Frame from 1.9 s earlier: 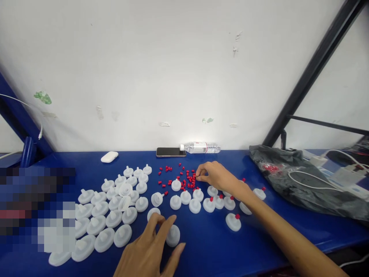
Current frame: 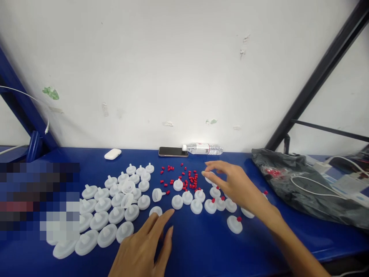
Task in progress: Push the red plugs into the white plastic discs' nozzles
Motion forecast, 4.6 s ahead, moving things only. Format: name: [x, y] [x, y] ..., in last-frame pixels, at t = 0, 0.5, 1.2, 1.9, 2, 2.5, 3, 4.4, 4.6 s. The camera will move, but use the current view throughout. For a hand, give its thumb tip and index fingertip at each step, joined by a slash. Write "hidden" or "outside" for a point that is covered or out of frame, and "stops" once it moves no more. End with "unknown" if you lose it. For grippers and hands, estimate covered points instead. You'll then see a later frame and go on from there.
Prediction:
white plastic disc with nozzle: [156, 213] [161, 219] [168, 224] [171, 230] [172, 229] [175, 229] [208, 230] hidden hidden
white plastic disc with nozzle: [199, 195] [199, 195] [199, 195] [199, 195] [199, 195] [199, 195] [199, 195] [165, 226] [166, 226]
small red plug: hidden hidden [201, 178] [173, 233] [173, 236] [175, 240] hidden hidden hidden
left hand: [168, 229]/[173, 209] [156, 225]/[162, 204] [165, 230]/[174, 213] [170, 235]/[175, 213] [169, 236]/[174, 214] [176, 238]/[181, 215] unknown
right hand: [205, 172]/[205, 174] [202, 186]/[199, 186] [200, 180]/[195, 176] [172, 237]/[171, 223] [171, 239]/[169, 211] [166, 255]/[172, 212] [200, 208]/[200, 215] [191, 193]/[187, 195] [198, 191]/[197, 195]

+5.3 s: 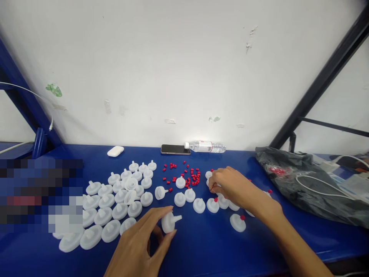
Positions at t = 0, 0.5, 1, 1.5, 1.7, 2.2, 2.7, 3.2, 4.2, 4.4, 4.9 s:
white plastic disc with nozzle: [168, 222] [168, 223] [169, 227] [184, 214] [209, 181] [208, 192] stops
white plastic disc with nozzle: [199, 205] [199, 205] [199, 205] [199, 205] [199, 205] [198, 206] [176, 230] [173, 233] [171, 225] [171, 226] [175, 228]
small red plug: [215, 185] [179, 219] hidden hidden hidden hidden hidden hidden [211, 188] stops
small red plug: hidden hidden hidden hidden hidden hidden hidden [197, 178] [185, 224] [184, 223] [181, 229]
left hand: [171, 227]/[173, 209] [171, 229]/[176, 208] [170, 231]/[175, 214] [168, 230]/[174, 209] [165, 226]/[175, 211] [167, 227]/[177, 213] [175, 238]/[180, 217] [168, 237]/[173, 223] [170, 230]/[172, 218] [171, 232]/[172, 218] [168, 233]/[176, 221]
right hand: [217, 185]/[218, 196] [180, 223]/[175, 221] [176, 226]/[174, 211] [183, 215]/[182, 210] [206, 181]/[205, 185] [201, 195]/[200, 191] [189, 210]/[184, 207] [198, 182]/[196, 184] [184, 221]/[172, 210] [183, 219]/[173, 212] [162, 240]/[159, 219]

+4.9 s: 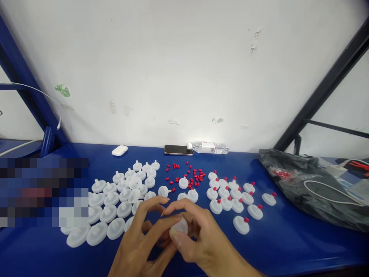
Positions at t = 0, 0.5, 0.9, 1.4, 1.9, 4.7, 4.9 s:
white plastic disc with nozzle: [179, 227] [180, 230] [203, 213] stops
white plastic disc with nozzle: [193, 195] [193, 195] [193, 195] [193, 195] [193, 195] [177, 229] [177, 230]
small red plug: [185, 228] [182, 234] [194, 220] [207, 206] stops
left hand: [173, 231]/[180, 220] [175, 236]/[180, 220] [172, 228]/[180, 215] [171, 229]/[181, 219] [171, 230]/[181, 219] [178, 235]/[182, 211] [178, 234]/[182, 211]
right hand: [167, 237]/[163, 218] [177, 238]/[174, 218] [206, 203]/[201, 203] [207, 174]/[205, 175] [208, 175]/[207, 175] [214, 186]/[209, 189] [217, 189]/[210, 188]

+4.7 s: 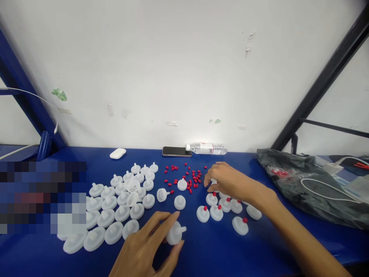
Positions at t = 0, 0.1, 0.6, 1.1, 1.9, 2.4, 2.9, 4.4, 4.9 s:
white plastic disc with nozzle: [175, 232] [175, 233] [174, 232] [174, 232] [198, 209] [221, 161] [220, 173] stops
white plastic disc with nozzle: [180, 202] [180, 202] [180, 202] [180, 202] [180, 202] [180, 202] [180, 202] [183, 221] [181, 222]
small red plug: hidden hidden [209, 183] [186, 231] hidden hidden hidden hidden hidden
small red plug: hidden hidden hidden hidden hidden hidden hidden [212, 171] [210, 161]
left hand: [176, 238]/[180, 213] [176, 237]/[180, 213] [176, 238]/[180, 213] [177, 240]/[180, 215] [166, 236]/[176, 222] [168, 230]/[177, 222] [176, 212]/[176, 191] [182, 226]/[185, 209] [181, 227]/[182, 208]
right hand: [213, 187]/[208, 190] [216, 190]/[209, 190] [212, 182]/[211, 186] [184, 234]/[183, 233] [192, 226]/[187, 207] [216, 153]/[216, 159] [209, 162]/[208, 164] [211, 170]/[212, 169] [211, 163]/[208, 162]

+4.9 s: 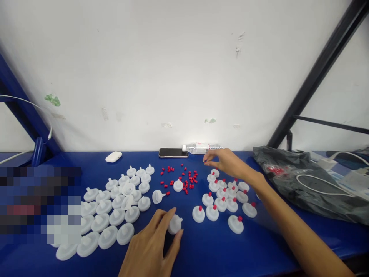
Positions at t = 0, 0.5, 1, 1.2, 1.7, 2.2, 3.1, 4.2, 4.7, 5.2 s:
white plastic disc with nozzle: [175, 224] [176, 227] [177, 226] [175, 229] [181, 241] [207, 174] hidden [202, 180] stops
white plastic disc with nozzle: [157, 197] [157, 197] [157, 197] [157, 197] [157, 197] [157, 197] [168, 209] [167, 231] [177, 217] [193, 192]
small red plug: [205, 162] [179, 222] [184, 222] [184, 229] [187, 252] hidden hidden [204, 174] stops
small red plug: hidden hidden hidden hidden hidden hidden [195, 179] [177, 239] [183, 227] hidden
left hand: [176, 228]/[178, 210] [180, 231]/[181, 213] [181, 235]/[181, 213] [182, 236]/[183, 216] [177, 244]/[185, 228] [168, 229]/[180, 213] [164, 216]/[172, 198] unknown
right hand: [206, 163]/[203, 162] [180, 230]/[174, 228] [184, 229]/[176, 227] [183, 233]/[177, 230] outside/[163, 240] [196, 177]/[201, 180] [196, 179]/[195, 185] [173, 266]/[164, 214] [177, 242]/[168, 217] [194, 187]/[196, 192]

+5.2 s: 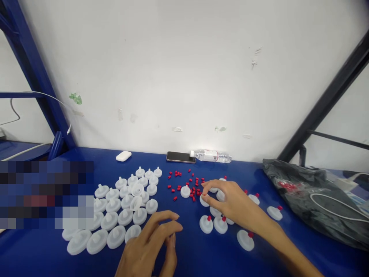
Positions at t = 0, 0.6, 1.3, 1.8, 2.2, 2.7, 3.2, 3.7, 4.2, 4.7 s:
white plastic disc with nozzle: [205, 199] [203, 208] stops
white plastic disc with nozzle: [185, 192] [183, 193] [176, 228] [174, 228] [174, 230] [174, 234] [181, 241] [209, 184] [208, 196] hidden
white plastic disc with nozzle: [152, 206] [152, 206] [152, 206] [152, 206] [152, 206] [152, 206] [152, 206] [152, 206] [171, 226] [176, 228]
small red plug: hidden hidden [205, 185] [194, 191] [186, 223] [186, 234] [187, 246] hidden hidden hidden
left hand: [167, 235]/[181, 230] [169, 232]/[175, 213] [175, 236]/[180, 211] [176, 235]/[179, 210] [176, 237]/[179, 212] [176, 240]/[174, 215] [171, 244]/[178, 231] [152, 210]/[156, 197] [167, 226]/[175, 215] [174, 233]/[180, 217]
right hand: [204, 194]/[205, 199] [183, 190]/[184, 196] [207, 186]/[206, 188] [196, 191]/[196, 189] [181, 231]/[182, 224] [185, 243]/[185, 232] [183, 260]/[171, 223] [203, 183]/[204, 189] [210, 189]/[208, 192] unknown

